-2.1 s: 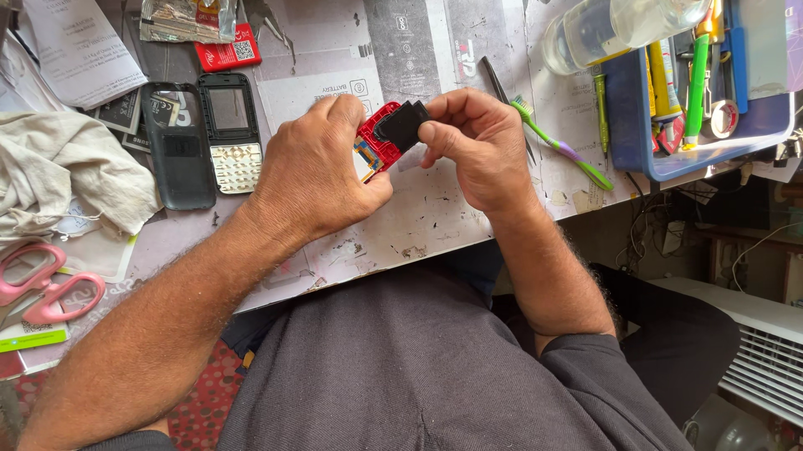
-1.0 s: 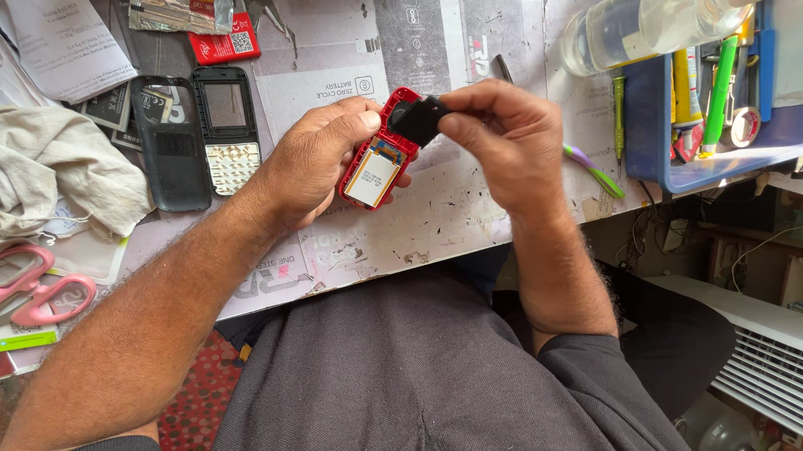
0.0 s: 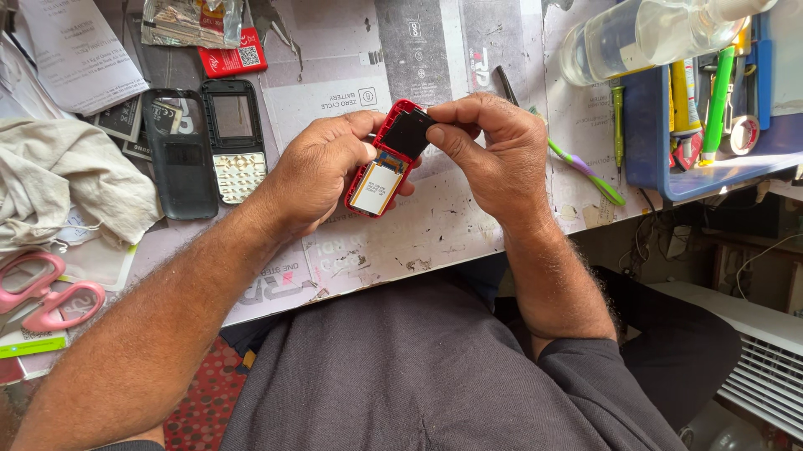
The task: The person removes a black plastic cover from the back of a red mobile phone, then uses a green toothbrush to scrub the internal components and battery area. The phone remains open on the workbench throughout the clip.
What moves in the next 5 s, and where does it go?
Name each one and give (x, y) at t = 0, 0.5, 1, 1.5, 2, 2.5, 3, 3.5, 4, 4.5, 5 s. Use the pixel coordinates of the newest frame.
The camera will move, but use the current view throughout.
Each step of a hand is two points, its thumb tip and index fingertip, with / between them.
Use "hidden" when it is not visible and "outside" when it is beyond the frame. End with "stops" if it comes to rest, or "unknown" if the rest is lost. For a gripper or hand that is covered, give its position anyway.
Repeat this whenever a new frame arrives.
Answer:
small black plastic cover: (408, 133) (405, 135) (404, 136) (398, 131) (400, 134) (400, 139) stops
left hand: (367, 153)/(414, 130) (381, 154)/(412, 140) (395, 146)/(413, 143) (386, 138)/(408, 129) (391, 140)/(405, 132) (398, 151)/(406, 136) (392, 147)/(400, 135) (395, 153)/(400, 138) stops
right hand: (427, 133)/(431, 114) (423, 134)/(429, 115) (418, 136)/(429, 119) (415, 140)/(408, 114) (409, 139)/(403, 120) (411, 156)/(406, 130) (421, 175)/(401, 120) (419, 148)/(407, 132) (407, 157)/(406, 139) stops

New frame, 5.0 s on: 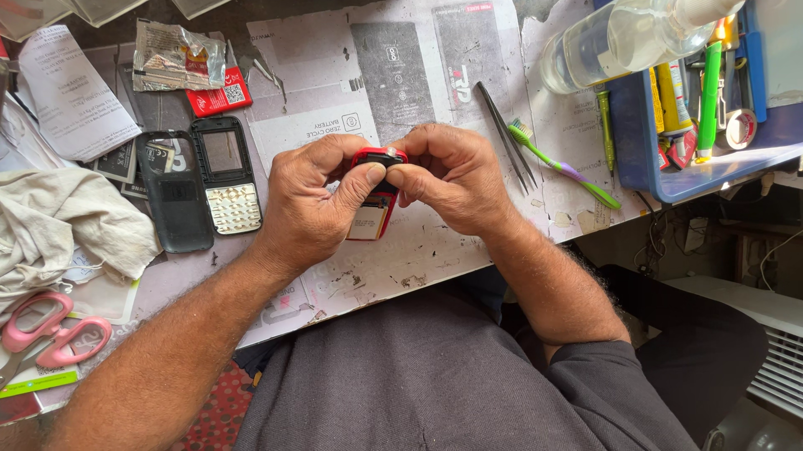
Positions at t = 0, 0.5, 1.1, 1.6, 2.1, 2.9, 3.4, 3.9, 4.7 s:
red mobile phone body: (373, 195) (370, 190) (373, 195) (374, 197) (376, 200) (377, 203) (375, 205) (375, 202) (387, 172)
small black plastic cover: (380, 164) (377, 163) (380, 165) (381, 166) (381, 172) (385, 179) (383, 180) (381, 175) (390, 170)
left hand: (383, 174)/(381, 162) (371, 160)/(375, 154) (384, 171)/(381, 157) (384, 173)/(381, 160) (385, 174)/(381, 163) (383, 178)/(383, 169) (383, 178)/(383, 172) (378, 171)/(380, 167) (387, 180)/(388, 152)
right hand: (395, 177)/(392, 163) (397, 175)/(387, 154) (396, 176)/(395, 165) (396, 175)/(393, 163) (392, 168)/(389, 159) (385, 170)/(384, 165) (393, 175)/(389, 170) (390, 178)/(386, 162) (403, 175)/(395, 145)

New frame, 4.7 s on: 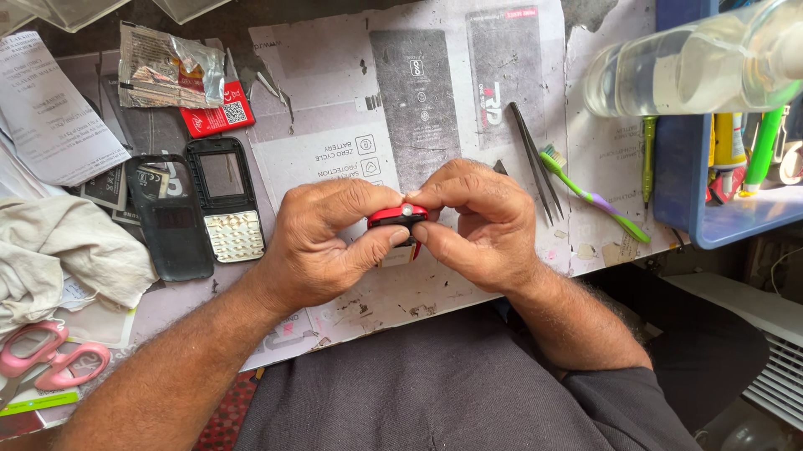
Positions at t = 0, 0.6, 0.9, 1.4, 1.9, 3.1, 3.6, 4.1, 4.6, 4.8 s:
red mobile phone body: (401, 228) (379, 243) (372, 244) (375, 237) (377, 235) (392, 248) (390, 253) (376, 242) (381, 244) (391, 236)
small black plastic cover: (405, 225) (382, 213) (377, 208) (379, 202) (380, 200) (392, 215) (394, 221) (374, 210) (380, 214) (389, 203)
left hand: (401, 236)/(404, 206) (378, 213)/(379, 174) (369, 208)/(373, 170) (373, 202)/(379, 170) (375, 201)/(378, 171) (400, 222)/(401, 203) (401, 226)/(400, 217) (375, 198)/(378, 192) (385, 206)/(387, 195) (349, 200)/(391, 187)
right hand: (420, 228)/(413, 199) (418, 229)/(399, 187) (406, 225)/(388, 188) (412, 231)/(393, 182) (415, 231)/(396, 181) (397, 213)/(403, 209) (391, 219)/(401, 218) (409, 233)/(388, 202) (403, 228)/(395, 205) (413, 215)/(404, 193)

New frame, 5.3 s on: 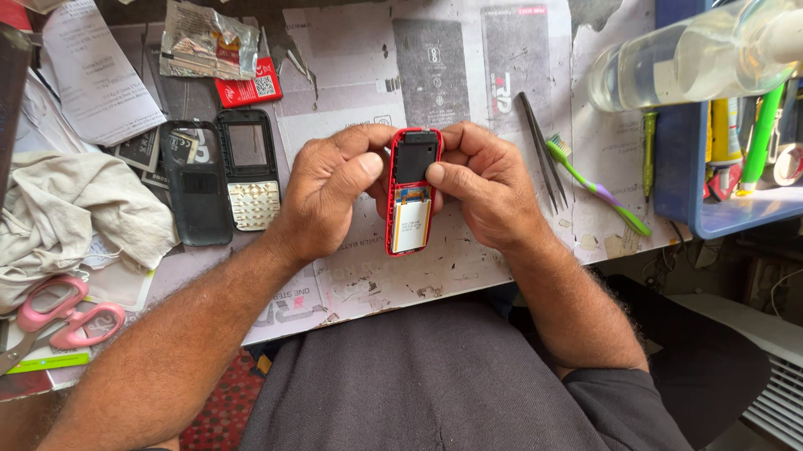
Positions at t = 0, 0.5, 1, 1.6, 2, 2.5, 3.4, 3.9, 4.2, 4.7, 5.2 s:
red mobile phone body: (413, 190) (409, 193) (403, 181) (404, 179) (399, 175) (378, 175) (355, 191) (355, 244) (372, 244) stops
small black plastic cover: (415, 159) (415, 163) (410, 150) (410, 150) (407, 149) (393, 151) (386, 185) (386, 201) (386, 211) stops
green and purple toothbrush: (596, 189) (596, 189) (596, 189) (596, 189) (596, 189) (596, 189) (573, 167) (594, 179) (606, 167) (631, 147) (625, 150)
left hand: (373, 163)/(408, 146) (391, 169)/(409, 155) (396, 170)/(411, 148) (382, 177)/(416, 172) (377, 186)/(408, 183) (369, 193)/(398, 172) (374, 205)/(363, 193) (412, 224)/(398, 197) (707, 144)/(717, 108) outside/(801, 51) outside/(786, 59)
right hand: (435, 168)/(424, 150) (428, 175)/(422, 158) (439, 152)/(426, 152) (439, 158)/(429, 160) (436, 161)/(426, 165) (554, 171)/(557, 164) (587, 201)/(592, 184) (614, 220)/(660, 180) (662, 210)/(715, 158) (692, 186)/(760, 137) (690, 181)/(763, 135)

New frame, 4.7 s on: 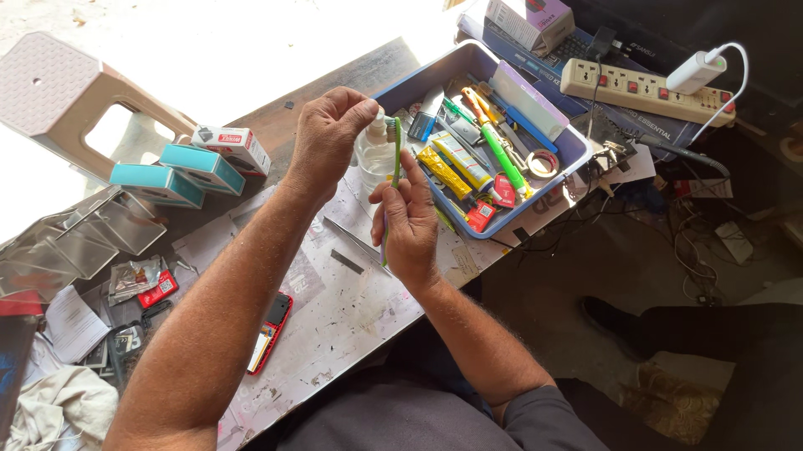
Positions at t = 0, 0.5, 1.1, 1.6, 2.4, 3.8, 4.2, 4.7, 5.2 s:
red mobile phone body: (267, 335) (267, 335) (267, 335) (259, 314) (238, 307) (247, 301) stops
small black plastic cover: (279, 308) (279, 308) (279, 308) (272, 297) (251, 280) (256, 278) (251, 277) (248, 272) (255, 277)
green and purple toothbrush: (393, 190) (389, 194) (366, 268) (327, 309) (316, 297) (308, 301) (319, 301) (292, 324) (298, 298)
left hand: (372, 103)/(377, 110) (373, 109)/(376, 116) (264, 305)/(239, 271) (259, 327)/(231, 301) (214, 313)/(243, 286) (224, 324)/(246, 277) (228, 313)/(238, 276) (224, 304)/(228, 271) (228, 310)/(236, 272)
right hand: (390, 192)/(404, 150) (385, 190)/(400, 148) (361, 259)/(335, 236) (309, 300)/(290, 282) (286, 316)/(258, 298) (282, 308)/(248, 300) (282, 320)/(256, 300) (262, 333)/(230, 320) (273, 310)/(240, 301)

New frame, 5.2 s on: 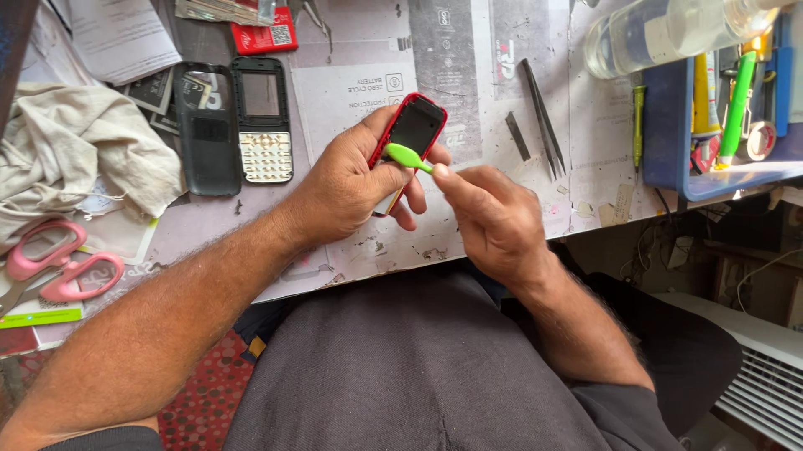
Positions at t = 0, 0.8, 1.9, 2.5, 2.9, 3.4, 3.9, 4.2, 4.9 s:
red mobile phone body: (401, 150) (401, 153) (403, 151) (398, 150) (400, 151) (393, 143) (373, 113) (367, 105) (373, 110)
small black plastic cover: (417, 125) (413, 125) (415, 121) (410, 121) (412, 121) (403, 110) (375, 72) (367, 68) (377, 75)
green and purple toothbrush: (454, 182) (458, 178) (455, 188) (453, 179) (461, 186) (460, 163) (443, 105) (437, 110) (433, 124)
left hand: (407, 165)/(428, 115) (391, 186)/(428, 123) (392, 182)/(428, 118) (391, 185)/(428, 121) (392, 186)/(429, 122) (387, 177)/(419, 103) (384, 153)/(373, 27) (386, 144)/(365, 20) (387, 148)/(377, 29)
right hand: (452, 194)/(438, 169) (461, 191)/(442, 166) (453, 191)/(440, 168) (450, 192)/(435, 169) (459, 197)/(446, 174) (454, 171)/(445, 146) (435, 119)/(419, 86) (446, 125)/(405, 92) (445, 130)/(409, 104)

